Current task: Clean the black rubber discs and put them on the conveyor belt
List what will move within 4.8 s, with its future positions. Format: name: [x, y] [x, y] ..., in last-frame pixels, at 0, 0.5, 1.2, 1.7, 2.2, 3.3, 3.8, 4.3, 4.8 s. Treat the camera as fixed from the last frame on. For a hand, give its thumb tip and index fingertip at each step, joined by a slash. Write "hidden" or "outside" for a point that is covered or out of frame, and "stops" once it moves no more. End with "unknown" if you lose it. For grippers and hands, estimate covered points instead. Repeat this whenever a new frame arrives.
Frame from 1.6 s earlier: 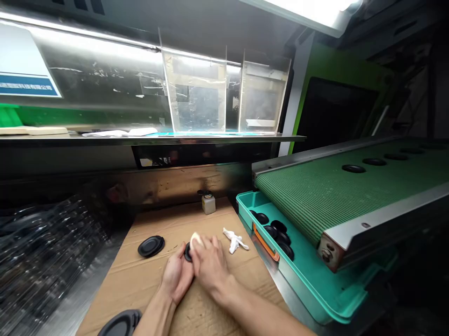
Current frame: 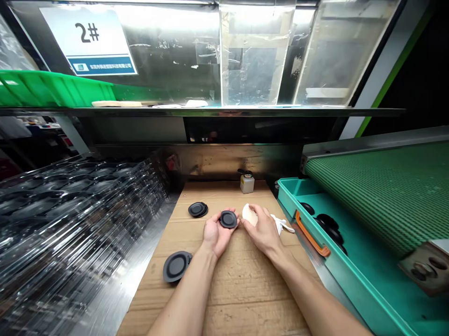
black rubber disc: [228, 219] [238, 224] [234, 219] [222, 213] [231, 218] [242, 237] [244, 236] [245, 235] [224, 223]
cream half-round wiping pad: [250, 215] [242, 213] [240, 214] [241, 224] [250, 228] stops
small white rag: [281, 224] [281, 224] [281, 224] [281, 224] [259, 209] [243, 221] [245, 220] [247, 219] [263, 210]
left hand: [223, 213]/[228, 209] [234, 212]/[242, 209] [231, 212]/[237, 208] [219, 205]/[220, 201] [225, 210]/[233, 210] [242, 214]/[249, 236] [244, 215]/[250, 236] [245, 218]/[251, 239] [222, 218]/[233, 219]
right hand: [244, 220]/[248, 208] [240, 218]/[240, 210] [239, 220]/[239, 213] [245, 217]/[244, 215] [258, 210]/[259, 212] [248, 226]/[252, 232] [248, 226]/[253, 233] [250, 226]/[253, 234] [264, 210]/[264, 212]

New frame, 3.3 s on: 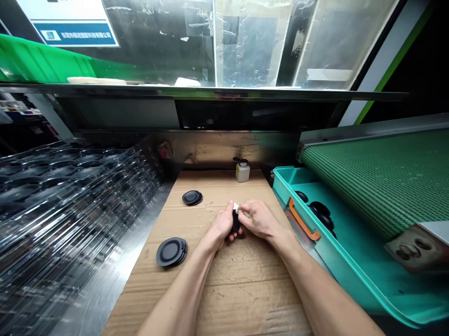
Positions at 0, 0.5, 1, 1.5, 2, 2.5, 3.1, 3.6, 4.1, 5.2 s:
black rubber disc: [235, 222] [237, 222] [238, 220] [217, 210] [218, 210] [226, 209] [228, 212] [231, 214] [235, 216] [236, 216]
small white rag: [236, 207] [239, 206] [240, 205] [256, 197] [256, 201] [249, 166] [241, 158] [223, 203] hidden [236, 200]
left hand: [235, 200]/[242, 221] [237, 202]/[243, 222] [238, 204]/[244, 224] [216, 204]/[227, 206] [216, 204]/[227, 206] [218, 200]/[231, 206] [215, 201]/[231, 207] unknown
right hand: [241, 212]/[245, 218] [241, 212]/[245, 219] [243, 212]/[245, 220] [258, 196]/[257, 199] [257, 200]/[257, 202] [251, 169]/[251, 169] [244, 159]/[244, 161] [229, 205]/[227, 207] [236, 204]/[237, 209] [240, 206]/[242, 212]

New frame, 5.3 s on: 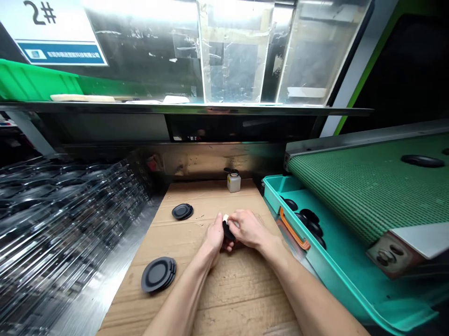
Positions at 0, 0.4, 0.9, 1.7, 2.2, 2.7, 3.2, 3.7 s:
black rubber disc: [228, 231] [215, 225] [211, 216] [177, 209] [183, 208] [186, 209] [176, 206] [179, 249]
small white rag: [226, 217] [242, 209] [264, 226] stops
left hand: [220, 215]/[230, 225] [210, 217]/[225, 221] [203, 209]/[216, 208] [182, 199]/[179, 204] [187, 200]/[182, 206] [196, 212]/[184, 202] [175, 198]/[182, 200] [169, 236]/[192, 230]
right hand: [230, 220]/[233, 226] [246, 209]/[245, 210] [230, 220]/[232, 223] [220, 231]/[225, 221] stops

